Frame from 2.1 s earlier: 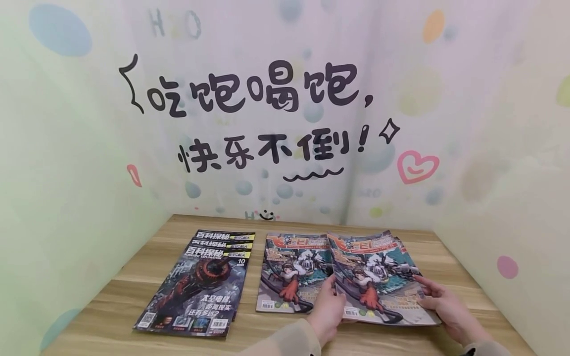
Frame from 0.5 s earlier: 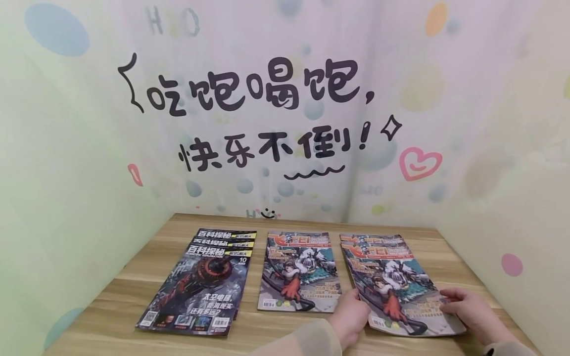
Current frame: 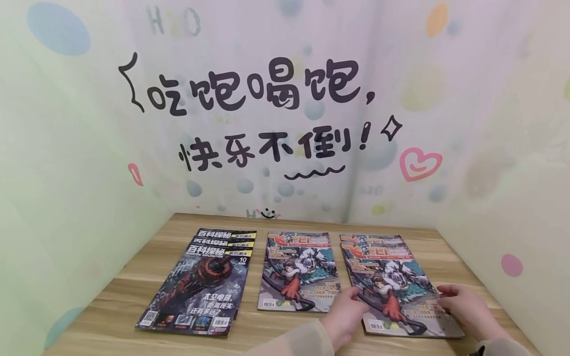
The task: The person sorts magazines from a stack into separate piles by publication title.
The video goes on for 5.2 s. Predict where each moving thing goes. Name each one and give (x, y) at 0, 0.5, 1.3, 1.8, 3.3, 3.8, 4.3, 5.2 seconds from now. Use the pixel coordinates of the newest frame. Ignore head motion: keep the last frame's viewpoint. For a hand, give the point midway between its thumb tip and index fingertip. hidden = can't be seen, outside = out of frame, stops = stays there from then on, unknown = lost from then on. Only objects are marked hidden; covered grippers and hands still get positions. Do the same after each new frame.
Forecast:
left hand: (362, 299) (340, 286) (288, 269) (274, 268) (268, 271) stops
right hand: (434, 294) (392, 278) (337, 270) (331, 272) (328, 274) (329, 273) stops

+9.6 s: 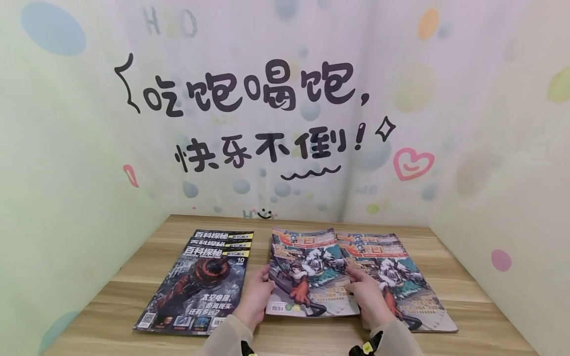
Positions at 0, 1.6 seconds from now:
colorful comic magazine with orange title: (308, 271) (391, 287)
left hand: (271, 274) (348, 288)
right hand: (346, 275) (418, 290)

